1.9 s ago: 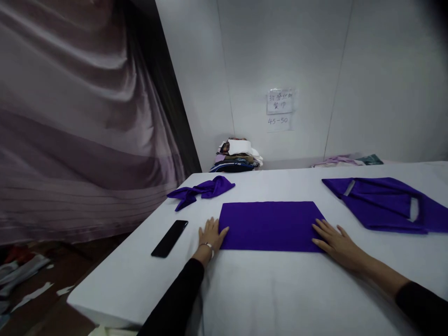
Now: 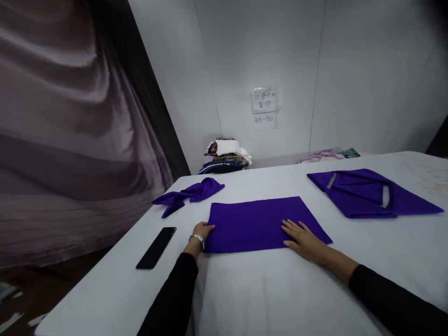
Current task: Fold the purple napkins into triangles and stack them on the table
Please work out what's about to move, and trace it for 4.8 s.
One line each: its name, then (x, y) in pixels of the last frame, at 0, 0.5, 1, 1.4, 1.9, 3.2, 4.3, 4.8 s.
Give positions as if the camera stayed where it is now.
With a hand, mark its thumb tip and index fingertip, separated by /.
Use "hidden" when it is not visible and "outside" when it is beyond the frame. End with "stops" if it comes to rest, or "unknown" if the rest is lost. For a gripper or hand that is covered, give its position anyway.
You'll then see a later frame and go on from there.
purple cloth napkin: (262, 224) (256, 242) (272, 239) (285, 237) (289, 236) (288, 234) (283, 229) (283, 229)
left hand: (214, 226)/(211, 224) (203, 243)/(199, 234) unknown
right hand: (284, 243)/(279, 227) (280, 254)/(271, 234) (293, 214)/(277, 216) (298, 217)/(291, 213) (305, 220)/(305, 202) (305, 212)/(299, 199) (307, 245)/(301, 225) (252, 240)/(245, 225)

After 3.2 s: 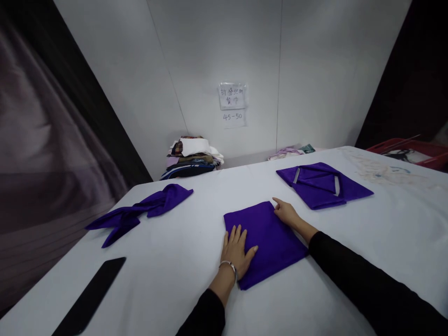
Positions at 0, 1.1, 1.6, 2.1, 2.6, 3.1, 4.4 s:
left hand: (256, 246)/(246, 230) (260, 250)/(250, 231) (268, 271)/(255, 244) (267, 271)/(253, 244) (238, 238)/(237, 224) (239, 231)/(232, 219) (260, 268)/(249, 245)
right hand: (277, 211)/(271, 198) (282, 249)/(275, 227) (226, 257)/(217, 238) (220, 232)/(215, 218) (237, 224)/(235, 210) (257, 212)/(256, 201) (263, 245)/(258, 224)

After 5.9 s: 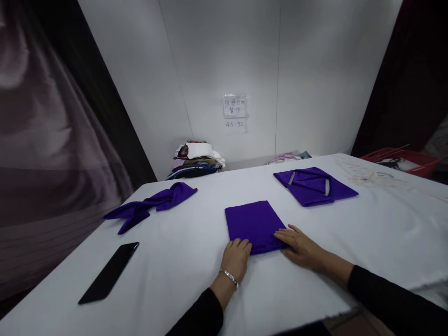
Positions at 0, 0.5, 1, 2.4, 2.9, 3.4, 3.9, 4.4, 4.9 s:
purple cloth napkin: (255, 225) (247, 224) stops
left hand: (245, 250)/(254, 246) (217, 241)/(225, 232) (217, 242)/(222, 228) (233, 241)/(225, 229) (232, 241)/(225, 229) (226, 254)/(218, 238) (221, 259)/(213, 243) (235, 264)/(248, 247) (238, 246)/(246, 244)
right hand: (285, 251)/(272, 236) (265, 249)/(254, 250) unknown

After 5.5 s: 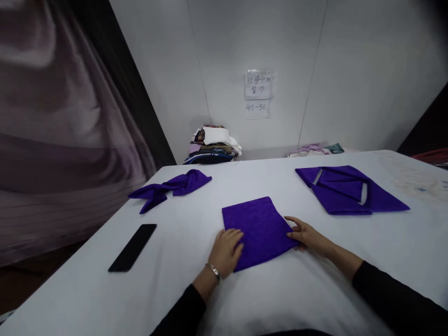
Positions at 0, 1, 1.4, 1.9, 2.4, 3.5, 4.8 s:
purple cloth napkin: (258, 231) (259, 234) (259, 234) (259, 234) (259, 234) (259, 226) (241, 231)
left hand: (240, 248)/(245, 236) (243, 219)/(236, 208) (245, 218)/(236, 208) (226, 226)/(219, 216) (243, 255)/(235, 235) (257, 249)/(270, 242) (219, 265)/(219, 244)
right hand: (287, 233)/(283, 219) (239, 224)/(239, 208) (262, 212)/(262, 200) (266, 213)/(267, 201) unknown

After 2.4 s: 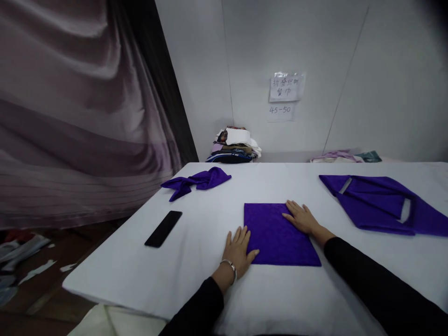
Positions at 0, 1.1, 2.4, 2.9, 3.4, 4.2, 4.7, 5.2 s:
purple cloth napkin: (277, 233) (276, 226) (262, 228) (262, 228) (261, 228) (269, 228) stops
left hand: (258, 251)/(252, 232) (273, 248)/(287, 244) (236, 256)/(236, 237) (233, 255)/(236, 239) (231, 254)/(235, 242) (264, 225)/(264, 215) (268, 224)/(261, 212) unknown

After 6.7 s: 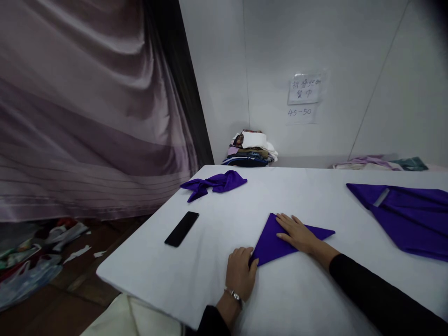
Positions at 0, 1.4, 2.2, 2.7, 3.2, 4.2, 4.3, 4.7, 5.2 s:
left hand: (255, 259)/(256, 251) (250, 268)/(253, 267) (245, 266)/(250, 268) (265, 260)/(266, 247) (296, 246)/(285, 222) (292, 248)/(280, 221) (288, 246)/(278, 221) (275, 246)/(266, 226) (290, 261)/(278, 235)

